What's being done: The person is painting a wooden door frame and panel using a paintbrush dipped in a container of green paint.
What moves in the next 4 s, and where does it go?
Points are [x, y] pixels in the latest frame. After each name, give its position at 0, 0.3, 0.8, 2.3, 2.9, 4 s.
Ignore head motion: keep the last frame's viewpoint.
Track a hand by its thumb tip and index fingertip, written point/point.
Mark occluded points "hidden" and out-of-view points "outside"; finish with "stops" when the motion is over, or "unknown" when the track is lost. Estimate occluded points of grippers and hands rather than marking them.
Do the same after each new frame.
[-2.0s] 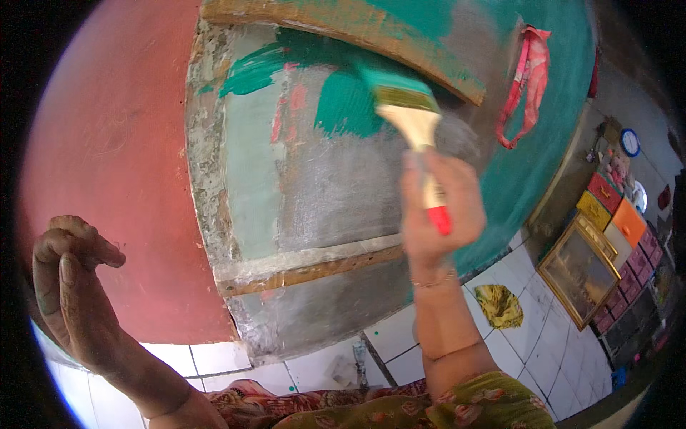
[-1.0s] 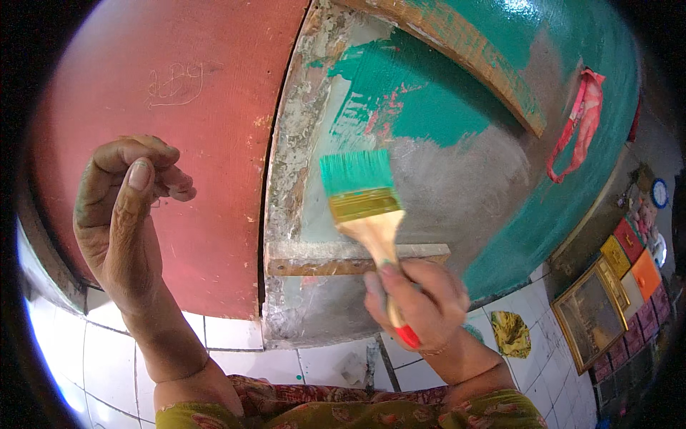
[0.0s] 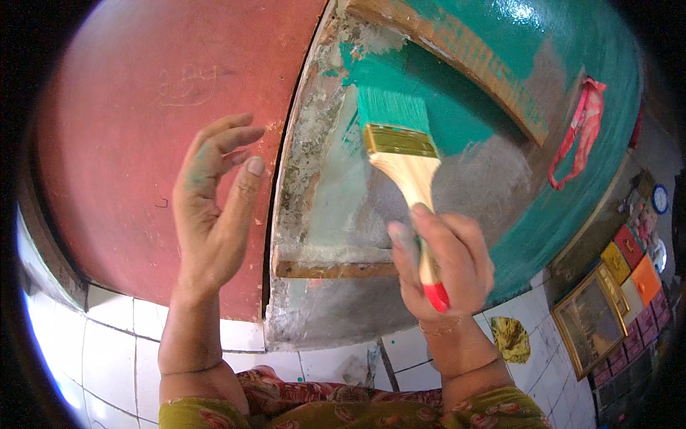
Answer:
wooden paintbrush with red-tipped handle: [414, 187] [426, 134] [443, 195] [359, 286] [427, 165] [432, 161]
left hand: [253, 158]/[258, 132] [282, 163]/[288, 128] [247, 149]/[277, 134] [256, 146]/[291, 131] [268, 152]/[288, 137] [272, 158]/[286, 138]
right hand: [388, 232]/[420, 206] [392, 186]/[413, 154] [406, 251]/[424, 219] [366, 327]/[364, 293] [424, 220]/[449, 165] [432, 205]/[425, 180]

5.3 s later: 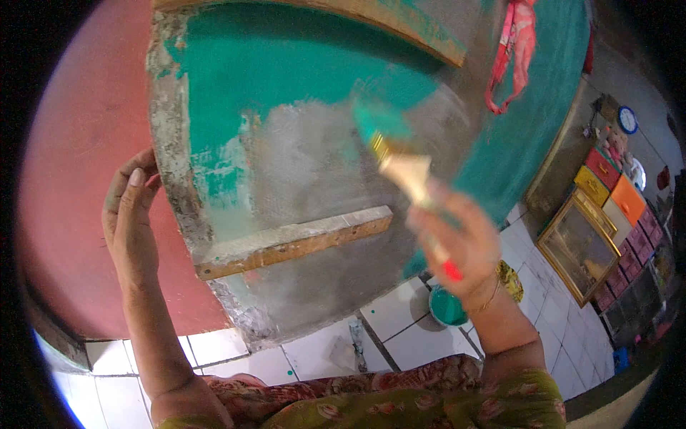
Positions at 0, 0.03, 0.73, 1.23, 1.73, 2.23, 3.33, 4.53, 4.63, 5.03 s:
wooden paintbrush with red-tipped handle: [414, 187] [428, 166] [369, 208] [412, 189] [363, 197] [337, 159] [282, 165] [260, 182] [231, 255] [305, 212]
left hand: [133, 172]/[153, 150] [132, 173]/[151, 151] [138, 161]/[157, 143] [145, 163]/[162, 144] [144, 164]/[159, 144] [144, 168]/[161, 145] [158, 164]/[165, 146] stops
right hand: [419, 230]/[409, 212] [427, 210]/[419, 189] [389, 234]/[382, 216] [425, 202]/[421, 191] [382, 210]/[378, 198] [372, 171]/[363, 157] [320, 187]/[302, 173] [272, 235]/[257, 209] [260, 272]/[243, 255] [322, 228]/[314, 217]

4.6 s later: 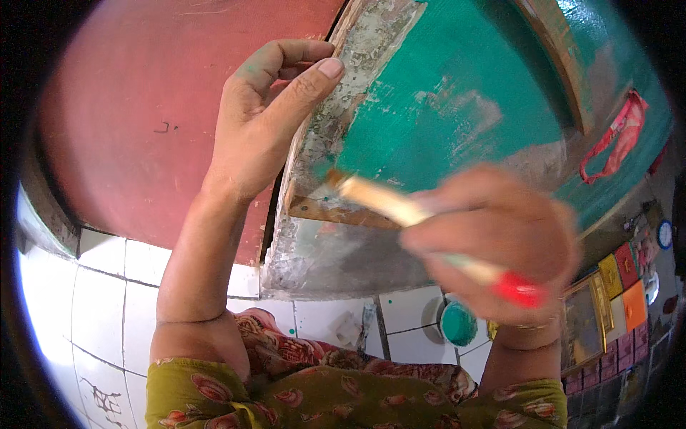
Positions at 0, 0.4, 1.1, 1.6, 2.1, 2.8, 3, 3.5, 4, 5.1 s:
wooden paintbrush with red-tipped handle: [405, 211] [476, 202] [421, 211] [443, 166] [404, 187] [546, 76] [524, 78] [546, 85] [499, 82] [517, 235]
left hand: [345, 65]/[338, 53] [345, 66]/[338, 57] [312, 43]/[338, 50] [309, 46]/[333, 52] [317, 49]/[341, 55] [314, 50]/[336, 55] [312, 53]/[334, 58] [317, 56]/[335, 59] [320, 58]/[338, 58] outside
right hand: [430, 242]/[430, 219] [484, 223]/[486, 211] [443, 239]/[443, 221] [465, 199]/[463, 180] [426, 228]/[420, 212] [543, 133]/[544, 110] [516, 138]/[516, 112] [517, 154]/[528, 122] [496, 133]/[491, 109] [502, 270]/[513, 261]

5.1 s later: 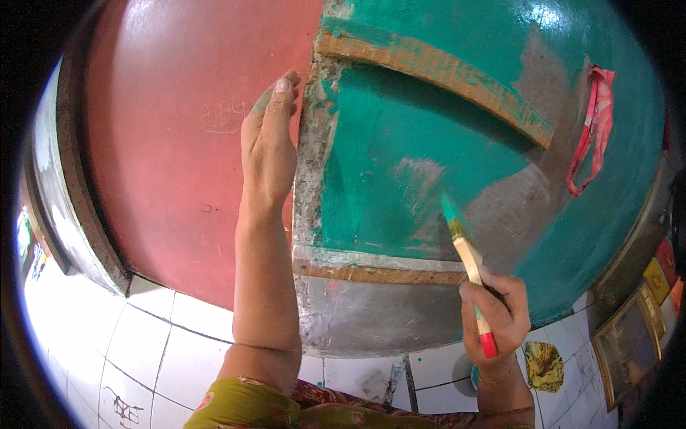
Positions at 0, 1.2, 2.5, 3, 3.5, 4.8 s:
wooden paintbrush with red-tipped handle: [471, 266] [511, 218] [504, 375] [507, 372] [544, 373] [578, 155]
left hand: [280, 83]/[295, 75] [276, 136]/[299, 114] unknown
right hand: [465, 300]/[465, 289] [513, 240]/[518, 228] [501, 369]/[506, 371] [506, 369]/[508, 369] [553, 377]/[549, 374] [605, 151]/[601, 145]

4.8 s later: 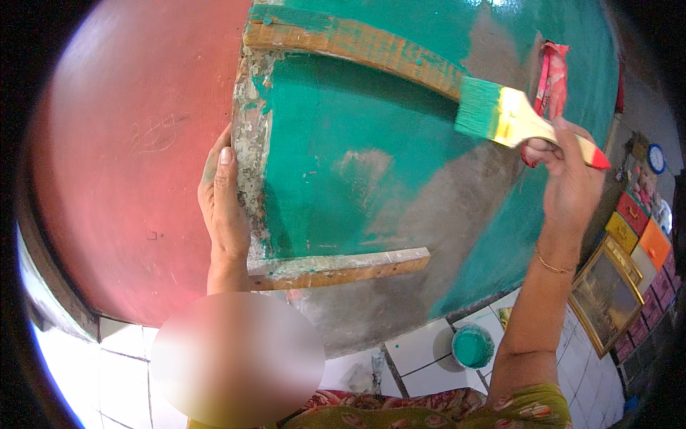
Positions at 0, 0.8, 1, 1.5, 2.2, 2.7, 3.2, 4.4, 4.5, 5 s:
wooden paintbrush with red-tipped handle: [532, 127] [509, 127] [430, 110] [477, 111] [528, 144] [532, 155] [494, 192] [524, 165] [534, 150] [486, 108]
left hand: [213, 149]/[234, 128] [203, 152]/[226, 130] [210, 143]/[240, 121] [199, 144]/[232, 123] [201, 140]/[237, 121] [199, 140]/[234, 121] [195, 143]/[226, 123] [198, 141]/[231, 122] [191, 146]/[224, 126] [202, 140]/[235, 119]
right hand: [562, 121]/[556, 116] [501, 159]/[512, 146] [448, 154]/[454, 142] [481, 148]/[497, 138] [543, 139]/[542, 137] [539, 149]/[543, 150] [490, 205]/[501, 198] [524, 159]/[530, 160] [540, 154]/[545, 155] [469, 133]/[478, 123]

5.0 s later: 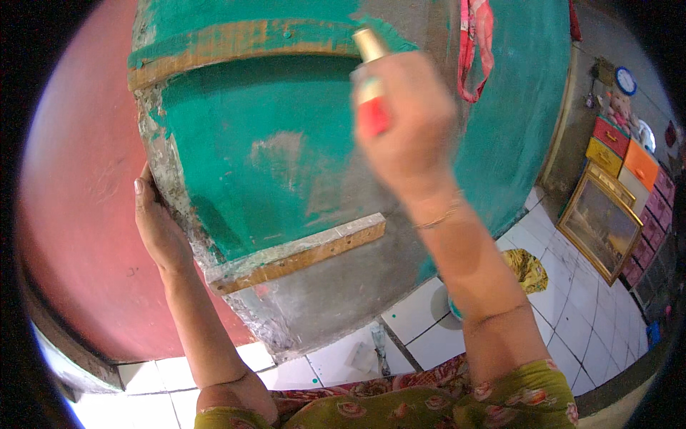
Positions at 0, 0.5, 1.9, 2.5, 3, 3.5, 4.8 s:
wooden paintbrush with red-tipped handle: [372, 56] [324, 71] [224, 83] [302, 6] [295, 11] [236, 10] [225, 57]
right hand: [364, 87]/[365, 74] [325, 102]/[322, 92] [257, 97]/[227, 82] outside outside [224, 8]/outside [216, 58]/[227, 42]

